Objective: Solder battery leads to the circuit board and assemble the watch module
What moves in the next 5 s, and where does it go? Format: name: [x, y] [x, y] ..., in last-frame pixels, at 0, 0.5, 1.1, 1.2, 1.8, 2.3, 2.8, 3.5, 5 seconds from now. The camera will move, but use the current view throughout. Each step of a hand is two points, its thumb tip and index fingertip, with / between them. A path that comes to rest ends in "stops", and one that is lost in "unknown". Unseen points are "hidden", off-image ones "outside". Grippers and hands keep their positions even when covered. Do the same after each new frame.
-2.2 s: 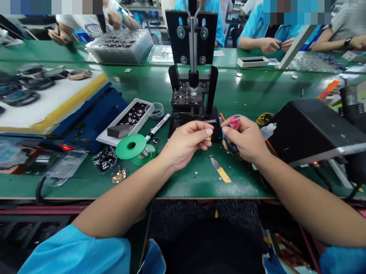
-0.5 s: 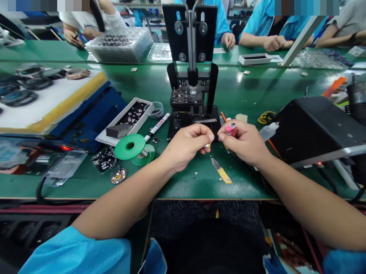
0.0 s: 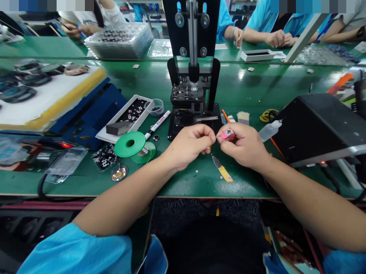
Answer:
pink lighter: [228, 135] [240, 121] [227, 132] [228, 131] [226, 134] [226, 131] [227, 133] [226, 134] [228, 131]
small silver battery with yellow tape: [210, 149] [211, 143] [212, 136] [212, 135] [215, 137] [213, 130] [214, 132] [216, 135] hidden
left hand: [217, 142]/[214, 142] [222, 137]/[214, 137] [225, 130]/[209, 129] [225, 130]/[210, 129] [225, 132]/[212, 128] [221, 128]/[210, 125] [223, 131]/[212, 128] [225, 134]/[214, 131] [218, 133]/[214, 136]
right hand: [222, 142]/[219, 141] [228, 128]/[229, 127] [217, 135]/[229, 142] [219, 135]/[230, 142] [218, 138]/[229, 144] [215, 135]/[227, 142] [219, 138]/[228, 143] [219, 139]/[226, 144] [220, 137]/[220, 138]

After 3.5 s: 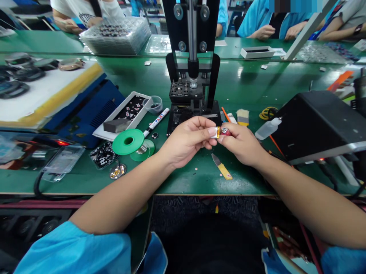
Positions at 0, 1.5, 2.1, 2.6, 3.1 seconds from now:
pink lighter: [225, 132] [228, 128] [226, 134] [234, 122] [238, 116]
left hand: [225, 131]/[214, 128] [218, 131]/[213, 133] [215, 136]/[214, 140] [224, 129]/[213, 131] [224, 128]/[213, 125]
right hand: [219, 137]/[226, 142] [220, 134]/[219, 135] [221, 139]/[221, 140] [222, 130]/[228, 133] [226, 121]/[229, 122]

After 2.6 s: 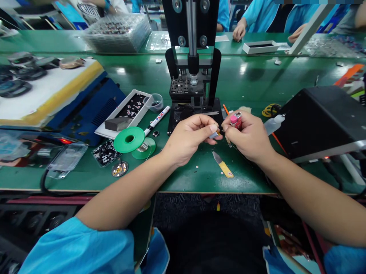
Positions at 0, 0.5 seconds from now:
pink lighter: [236, 119] [240, 114]
right hand: [224, 128]/[229, 131] [227, 118]/[230, 119]

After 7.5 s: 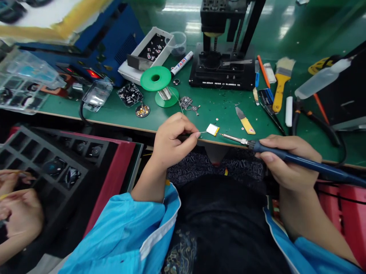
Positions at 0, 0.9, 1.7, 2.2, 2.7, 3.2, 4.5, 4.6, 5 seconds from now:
dark blue soldering iron: [289, 157] [284, 157] [283, 157] [283, 157] [286, 157] [282, 159] [284, 158] [283, 158] [281, 158]
right hand: [256, 154]/[262, 143] [251, 156]/[258, 142] [251, 155]/[256, 141] [250, 155]/[254, 141] [255, 154]/[260, 142] [252, 158]/[256, 143] stops

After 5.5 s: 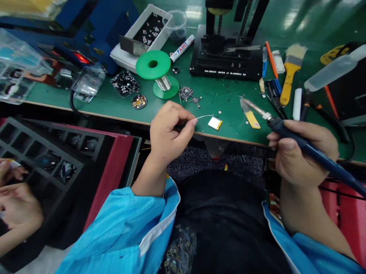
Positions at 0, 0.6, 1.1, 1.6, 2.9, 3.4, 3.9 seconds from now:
small silver battery with yellow tape: [215, 123] [215, 123] [215, 123] [214, 125] [189, 116] stops
dark blue soldering iron: [303, 145] [321, 126] [312, 136] [311, 135] hidden hidden [244, 117]
strand of solder wire: [197, 119] [170, 99] [166, 107] [163, 115] stops
left hand: [193, 120]/[193, 123] [170, 111]/[170, 102] [189, 110]/[193, 103] [211, 138]/[218, 125] [186, 125]/[191, 118] [186, 122]/[190, 115] [185, 124]/[191, 113]
right hand: [273, 139]/[283, 124] [286, 114]/[293, 103] [276, 121]/[280, 113] [274, 124]/[282, 113] unknown

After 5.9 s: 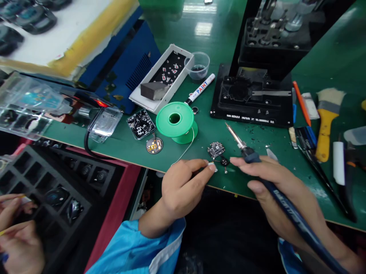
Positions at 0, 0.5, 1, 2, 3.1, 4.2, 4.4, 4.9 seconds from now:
small silver battery with yellow tape: [212, 166] [212, 166] [212, 161] [213, 162] [213, 159] stops
dark blue soldering iron: [277, 196] [244, 200] [245, 199] [246, 198] [295, 207] [287, 204] stops
left hand: [204, 171]/[214, 167] [202, 169]/[214, 167] [204, 164]/[211, 162] [203, 165]/[213, 163] [203, 158]/[214, 159] stops
right hand: [245, 182]/[235, 169] [237, 182]/[217, 175] [234, 183]/[217, 175] [238, 180]/[219, 173] [267, 198]/[255, 183] [260, 198]/[247, 193] stops

